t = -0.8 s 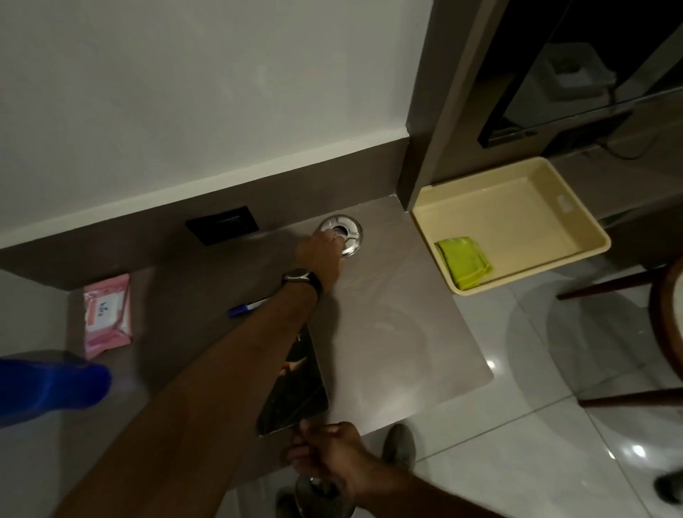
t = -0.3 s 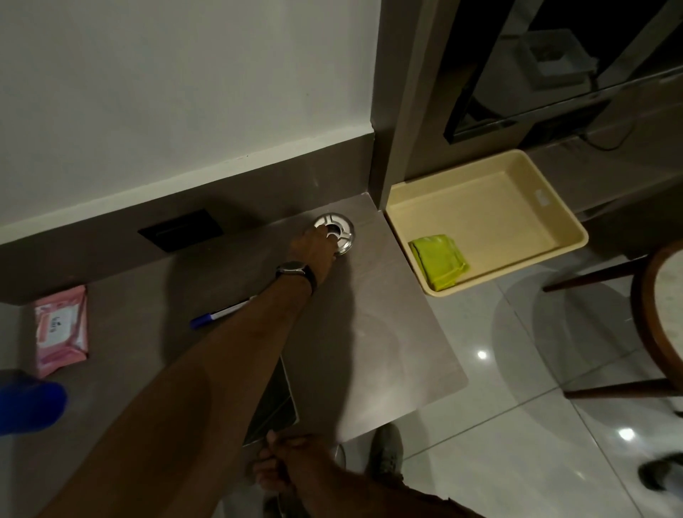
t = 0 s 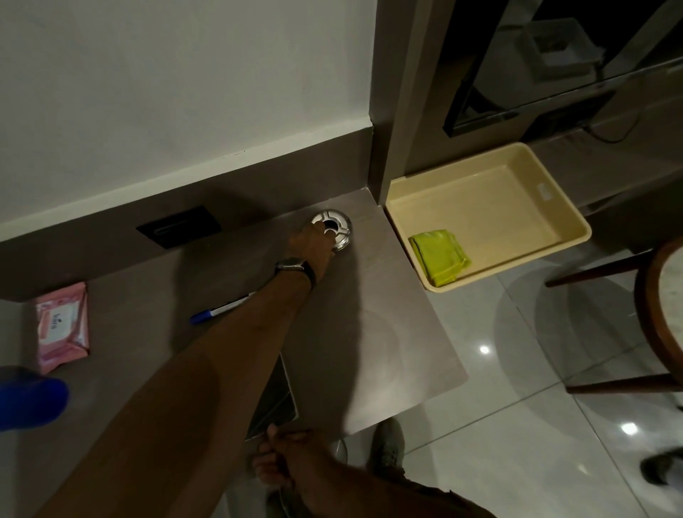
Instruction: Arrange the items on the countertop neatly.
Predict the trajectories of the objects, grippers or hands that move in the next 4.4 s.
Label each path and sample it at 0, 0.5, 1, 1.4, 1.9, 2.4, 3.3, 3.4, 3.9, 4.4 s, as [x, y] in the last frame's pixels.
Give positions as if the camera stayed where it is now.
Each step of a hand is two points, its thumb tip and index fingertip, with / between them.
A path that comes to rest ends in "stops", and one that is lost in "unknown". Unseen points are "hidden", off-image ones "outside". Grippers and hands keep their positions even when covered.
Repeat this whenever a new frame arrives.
pink wet wipes pack: [62, 326] [62, 326] [62, 326] [62, 326] [57, 322] [156, 403] [158, 434] stops
blue water bottle: [28, 402] [28, 402] [28, 402] [28, 402] [28, 402] [28, 402] outside outside [24, 304] [192, 238]
left hand: [332, 251]/[329, 237] [323, 266]/[309, 235] [286, 323]/[277, 313] [201, 337]/[192, 328] [98, 337]/[54, 321] [190, 425]/[164, 390] [18, 379]/outside [15, 370]/outside [40, 332]/[14, 347] [220, 261]/[169, 243]
right hand: [270, 433]/[269, 451] [266, 426]/[259, 448] [261, 431]/[256, 454] [265, 432]/[261, 453] [265, 429]/[260, 449] [264, 429]/[260, 449] [250, 410]/[265, 410] [249, 413]/[264, 407] [257, 406]/[262, 401] [266, 412]/[267, 400]

